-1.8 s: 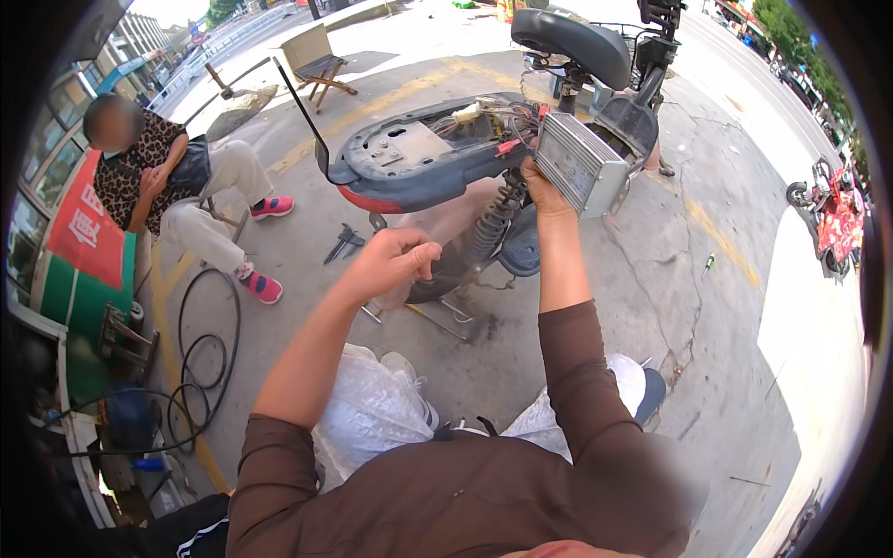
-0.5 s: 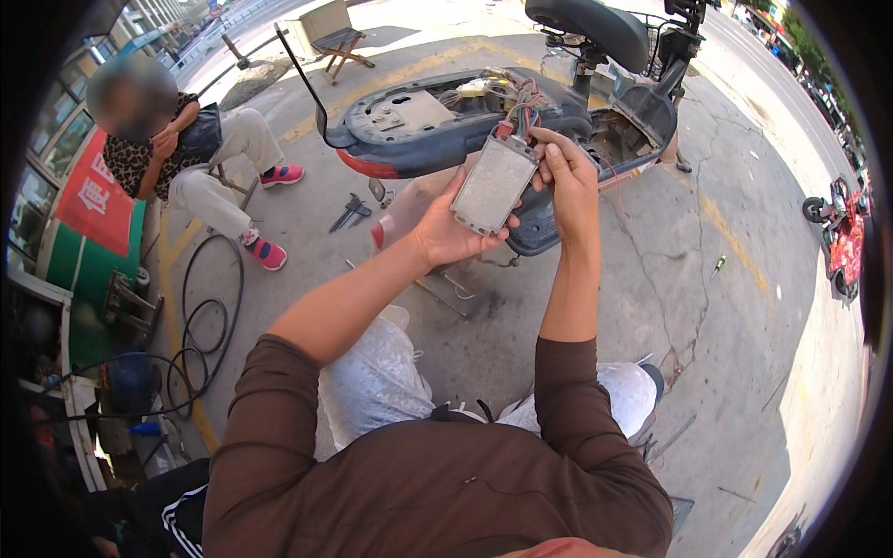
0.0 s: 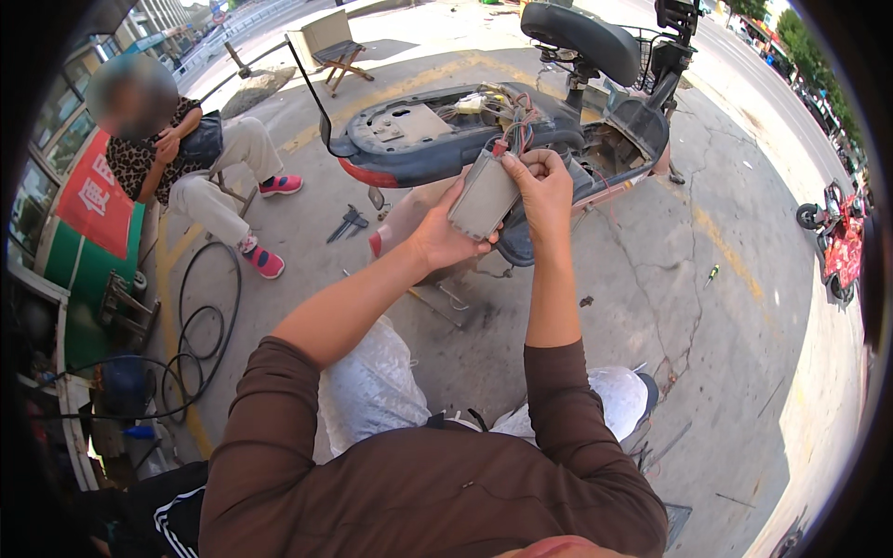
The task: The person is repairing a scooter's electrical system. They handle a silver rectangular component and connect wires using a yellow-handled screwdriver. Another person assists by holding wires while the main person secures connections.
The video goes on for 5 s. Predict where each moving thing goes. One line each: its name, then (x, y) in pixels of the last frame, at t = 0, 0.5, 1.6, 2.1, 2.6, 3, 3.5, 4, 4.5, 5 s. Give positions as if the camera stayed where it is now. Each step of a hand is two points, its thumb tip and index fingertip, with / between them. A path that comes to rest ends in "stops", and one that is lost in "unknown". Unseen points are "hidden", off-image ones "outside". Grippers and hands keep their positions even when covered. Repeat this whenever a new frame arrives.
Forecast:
silver rectangular scooter controller box: (486, 195) (485, 194) (508, 202) (519, 211) (516, 213) (517, 214) (517, 211) (511, 213) stops
left hand: (459, 173)/(501, 197) (459, 172)/(502, 195) (503, 213)/(514, 200) (492, 227)/(497, 204) (488, 232)/(495, 202) (489, 235)/(494, 206) (495, 235)/(498, 206) (488, 234)/(488, 204) stops
right hand: (507, 159)/(522, 156) (524, 163)/(522, 157) (534, 203)/(533, 186) (535, 218)/(529, 197) (530, 223)/(528, 197) (531, 222)/(529, 196) (518, 187)/(522, 184) (496, 228)/(511, 212) (521, 198)/(520, 195) (504, 226)/(512, 206)

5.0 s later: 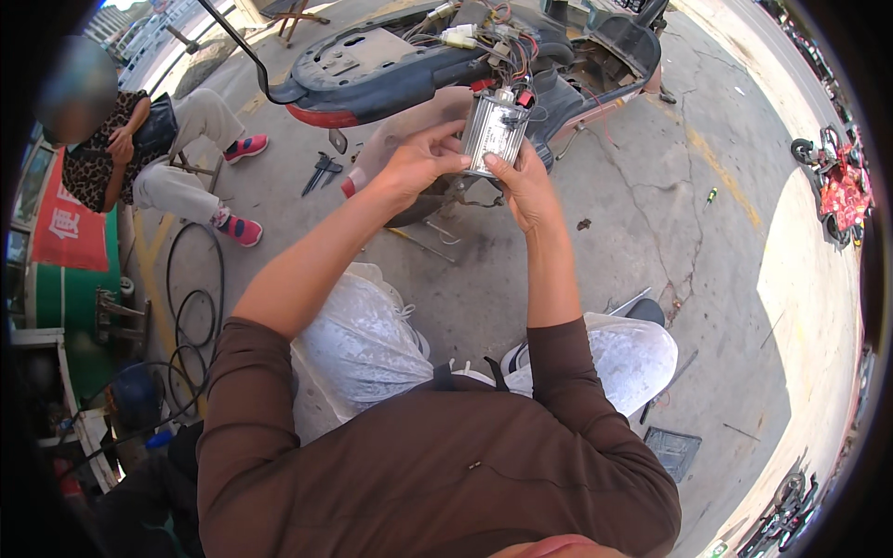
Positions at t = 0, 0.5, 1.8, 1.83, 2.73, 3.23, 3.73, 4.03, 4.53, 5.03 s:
silver rectangular scooter controller box: (494, 135) (492, 134) (472, 123) stops
left hand: (469, 162)/(467, 127) (464, 157)/(468, 125) (439, 134)/(453, 108) (439, 134)/(452, 109) (437, 133)/(452, 103) (437, 135)/(451, 104) (438, 134)/(453, 104) (438, 136)/(453, 108) (438, 134)/(456, 106) (438, 134)/(455, 98)
right hand: (489, 151)/(496, 128) (526, 165)/(527, 139) (493, 194)/(450, 166) (494, 190)/(450, 163) (513, 162)/(473, 131) (506, 174)/(463, 148) (502, 169)/(470, 134) (485, 178)/(458, 155) (477, 173)/(476, 162) (481, 182)/(461, 161)

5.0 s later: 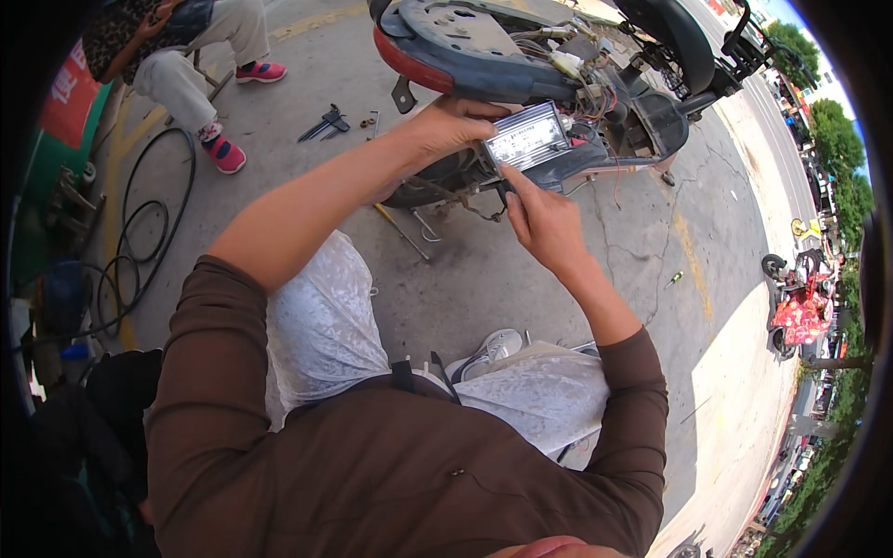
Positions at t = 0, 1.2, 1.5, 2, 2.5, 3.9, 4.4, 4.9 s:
silver rectangular scooter controller box: (525, 139) (523, 140) (522, 140) (527, 140) (524, 141) (539, 131) stops
left hand: (497, 136)/(521, 110) (503, 136)/(522, 112) (502, 136)/(521, 112) (503, 136)/(522, 113) (497, 138)/(517, 116) (518, 165)/(520, 134) (509, 158)/(516, 116) (507, 161)/(516, 115)
right hand: (514, 197)/(507, 170) (558, 183)/(568, 136) (557, 185)/(566, 135) (563, 178)/(579, 133) (565, 142)/(603, 113) (589, 130)/(614, 106) (592, 129)/(615, 105) (587, 134)/(616, 108)

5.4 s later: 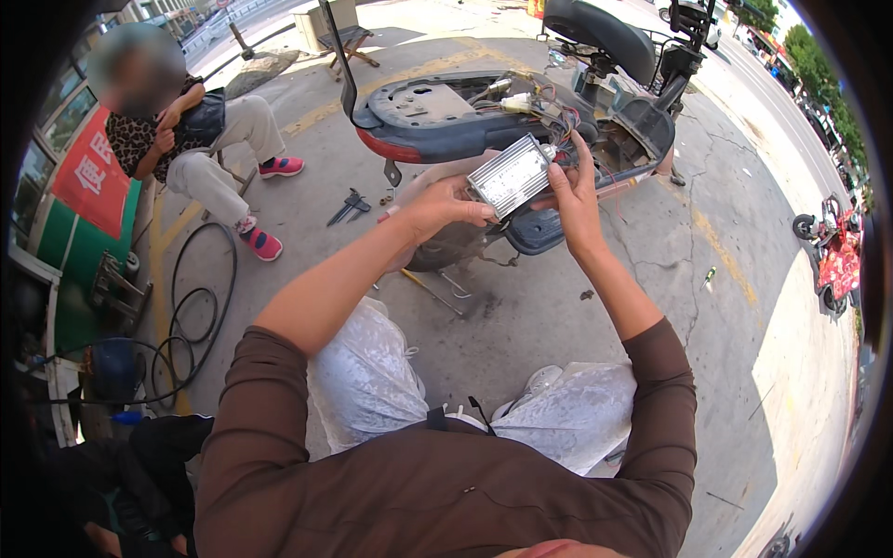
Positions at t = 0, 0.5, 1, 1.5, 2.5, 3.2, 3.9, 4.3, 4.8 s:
left hand: (493, 209)/(499, 193) (497, 213)/(498, 202) (497, 214)/(496, 201) (496, 209)/(498, 202) (503, 214)/(501, 201) (501, 203)/(507, 206) (464, 164)/(515, 186) stops
right hand: (553, 164)/(572, 135) (555, 166)/(574, 138) (553, 168)/(573, 139) (551, 172)/(571, 139) (543, 178)/(571, 142) (564, 185)/(571, 146) (565, 194)/(568, 155) (557, 200)/(557, 162) (548, 256)/(555, 244)

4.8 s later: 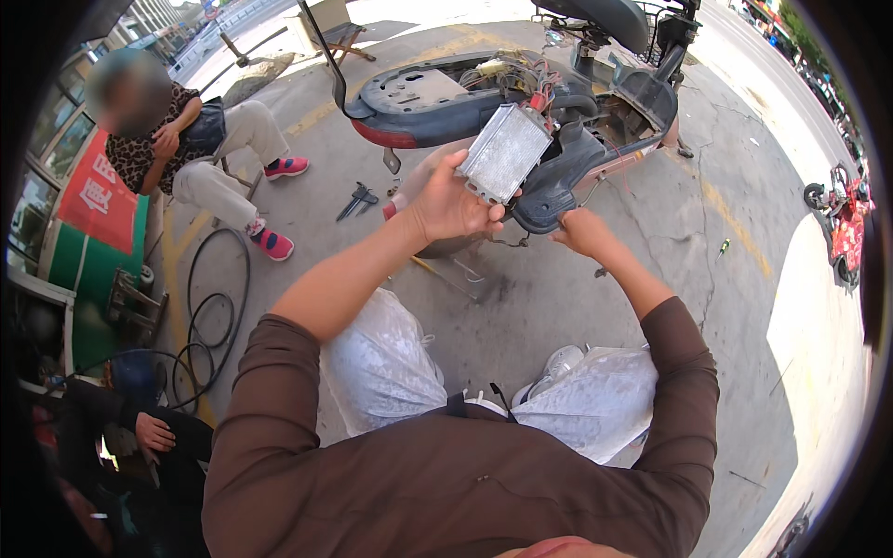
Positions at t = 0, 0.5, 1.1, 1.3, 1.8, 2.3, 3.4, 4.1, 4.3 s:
silver rectangular scooter controller box: (505, 152) (513, 155) (527, 168) (519, 173) (521, 169) (525, 171) (523, 180) stops
left hand: (461, 146)/(516, 170) (473, 152)/(518, 183) (511, 188)/(515, 188) (516, 198)/(508, 174) (528, 211)/(491, 156) (534, 215)/(495, 160) (500, 195)/(504, 197) stops
right hand: (558, 235)/(565, 222) (602, 233)/(595, 211) (563, 238)/(562, 212) (541, 219)/(538, 199) (529, 196)/(529, 192) (530, 190)/(535, 192) (533, 197)/(528, 189) (530, 195)/(523, 194) (531, 197)/(522, 196)

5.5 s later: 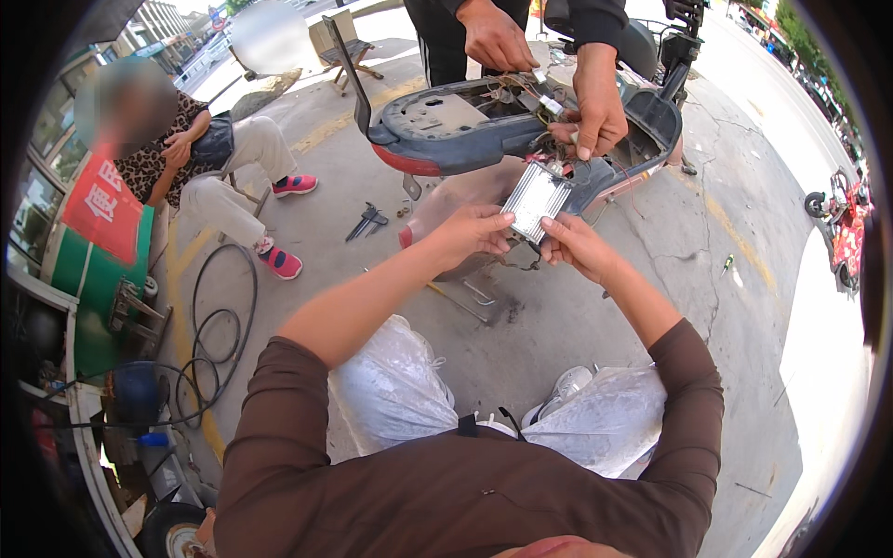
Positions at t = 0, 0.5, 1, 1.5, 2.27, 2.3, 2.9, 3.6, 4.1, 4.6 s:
silver rectangular scooter controller box: (536, 204) (545, 202) (541, 204) (536, 204) (551, 186) (551, 184) (564, 168) (578, 168) (573, 185) (565, 190)
left hand: (516, 216)/(519, 226) (523, 216)/(525, 227) (518, 217)/(520, 226) (514, 217)/(517, 225) (522, 197)/(536, 214) (522, 196)/(538, 213) (537, 181)/(564, 206) (554, 185)/(581, 210) (550, 197)/(567, 217) (547, 206)/(560, 223)
right hand: (549, 219)/(542, 232) (553, 217)/(548, 230) (547, 219)/(539, 229) (543, 219)/(536, 231) (567, 188)/(554, 209) (572, 185)/(556, 206) (562, 228)/(565, 225) (537, 328)/(526, 308) (544, 321)/(537, 306) (547, 320)/(547, 305)

